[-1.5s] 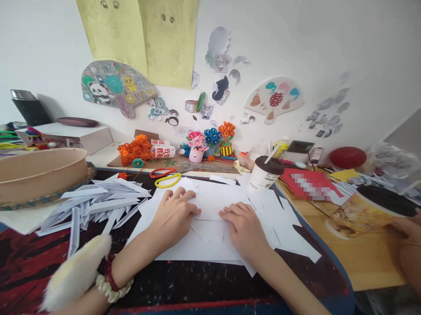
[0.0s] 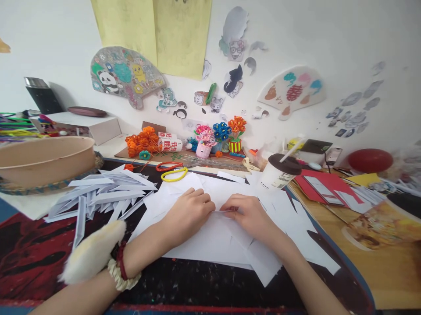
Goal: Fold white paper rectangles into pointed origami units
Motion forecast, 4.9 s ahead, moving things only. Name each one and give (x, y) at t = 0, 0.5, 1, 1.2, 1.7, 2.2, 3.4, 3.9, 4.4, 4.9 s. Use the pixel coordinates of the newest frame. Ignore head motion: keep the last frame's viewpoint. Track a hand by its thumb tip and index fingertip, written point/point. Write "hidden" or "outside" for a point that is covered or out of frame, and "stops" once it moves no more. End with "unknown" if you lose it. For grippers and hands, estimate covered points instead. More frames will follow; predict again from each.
left hand: (211, 210)/(210, 215) (209, 216)/(205, 222) (207, 209)/(207, 212) (207, 208)/(207, 211) (212, 211)/(207, 214) (214, 208)/(209, 210) (207, 209)/(205, 215) (207, 212)/(204, 217) (209, 206)/(206, 210) (207, 204)/(208, 212)
right hand: (227, 211)/(221, 215) (234, 211)/(222, 218) (226, 218)/(223, 210) (228, 211)/(226, 207) (229, 212)/(226, 216) (220, 209)/(220, 213) (231, 209)/(220, 214) (236, 213)/(219, 214) (230, 207)/(228, 213) (242, 211)/(237, 219)

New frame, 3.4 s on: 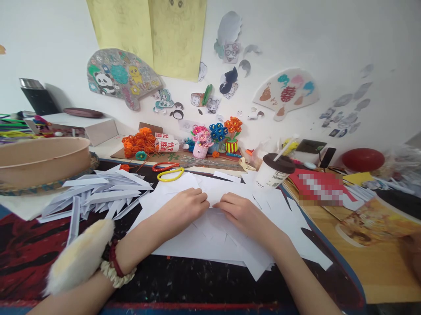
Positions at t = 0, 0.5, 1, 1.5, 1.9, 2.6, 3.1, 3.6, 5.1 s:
white paper rectangle: (212, 206) (211, 209) (216, 206) (217, 209) (212, 200) (190, 187) (196, 178) (212, 169) (220, 186)
left hand: (202, 209)/(200, 214) (202, 211)/(200, 216) (204, 205)/(201, 209) (202, 204)/(203, 211) (196, 197)/(194, 201) (179, 191)/(180, 187) (189, 178)/(193, 180) (209, 178)/(210, 174) (219, 186)/(220, 196)
right hand: (226, 208)/(216, 213) (231, 212)/(214, 214) (225, 206)/(223, 212) (237, 210)/(232, 218) (230, 199)/(231, 207) (231, 201)/(233, 210) (231, 198)/(229, 204) (208, 170)/(200, 167) (221, 175)/(221, 185)

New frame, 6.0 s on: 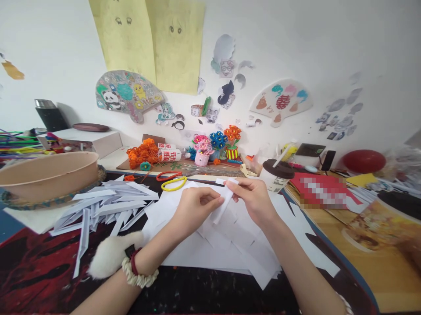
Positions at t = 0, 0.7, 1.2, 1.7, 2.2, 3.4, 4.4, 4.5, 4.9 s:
white paper rectangle: (222, 202) (223, 197) (222, 197) (220, 195) (218, 193) (218, 194) (218, 196) (219, 197) (221, 203)
right hand: (227, 183)/(228, 192) (228, 182)/(229, 194) (231, 177)/(228, 194) (224, 185)/(226, 201) (219, 190)/(224, 201) (214, 207)/(217, 214) (216, 198)/(222, 214) (218, 193)/(225, 209) (229, 181)/(233, 197)

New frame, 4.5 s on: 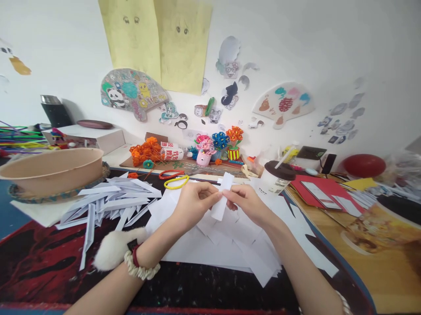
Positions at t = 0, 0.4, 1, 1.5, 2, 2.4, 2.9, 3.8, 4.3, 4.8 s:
white paper rectangle: (222, 196) (224, 202) (221, 190) (220, 189) (221, 191) (222, 190) (217, 208) (223, 206) stops
left hand: (224, 195)/(219, 203) (227, 200)/(222, 206) (223, 190)/(217, 198) (217, 190)/(218, 194) (223, 197)/(220, 195) (214, 192)/(218, 194) (215, 188)/(215, 191) (211, 192)/(222, 189) (222, 189)/(222, 192) (219, 187)/(219, 189)
right hand: (222, 192)/(228, 208) (232, 181)/(236, 196) (213, 212)/(226, 228) (222, 188)/(222, 202) (224, 185)/(217, 184) (223, 188)/(215, 182) (218, 192)/(221, 205) (225, 187)/(219, 192) (222, 191)/(220, 196) (220, 197)/(213, 194)

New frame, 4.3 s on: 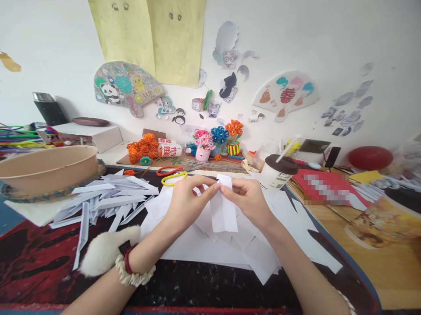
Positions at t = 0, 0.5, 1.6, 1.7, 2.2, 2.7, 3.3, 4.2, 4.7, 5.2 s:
white paper rectangle: (224, 205) (221, 202) (226, 205) (227, 207) (228, 207) (233, 214) (213, 183) (234, 170) (230, 170) (228, 164)
left hand: (219, 185)/(220, 188) (215, 183)/(216, 185) (214, 180)/(214, 190) (213, 181)/(212, 192) (213, 184)/(206, 198) (220, 184)/(216, 194) (202, 168)/(196, 172) (212, 186)/(222, 175) (214, 188)/(219, 192) (219, 183)/(209, 175)
right hand: (219, 186)/(217, 193) (217, 194)/(210, 190) (217, 193)/(220, 201) (216, 194)/(221, 203) (218, 193)/(224, 202) (221, 203)/(229, 208) (225, 182)/(222, 184) (225, 183)/(227, 193) (227, 181)/(227, 198) (227, 179)/(224, 196)

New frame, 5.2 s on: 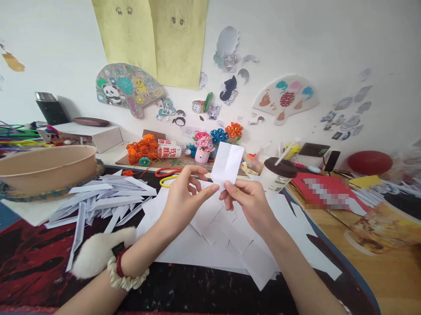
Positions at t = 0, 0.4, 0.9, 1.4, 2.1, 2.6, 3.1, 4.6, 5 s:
white paper rectangle: (226, 166) (224, 166) (226, 167) (226, 172) (233, 174) (236, 172) (230, 176) (216, 201) (219, 201)
left hand: (217, 185)/(208, 177) (218, 186)/(214, 191) (218, 185)/(214, 191) (216, 183)/(213, 194) (224, 192)/(220, 205) (224, 189)/(223, 205) (214, 182)/(206, 203) (209, 188)/(217, 185) (209, 195)/(223, 193)
right hand: (226, 182)/(222, 199) (221, 184)/(219, 198) (217, 189)/(219, 199) (218, 192)/(219, 200) (224, 187)/(226, 196) (227, 184)/(232, 197) (221, 191)/(222, 199) (221, 183)/(223, 201) (223, 183)/(226, 198)

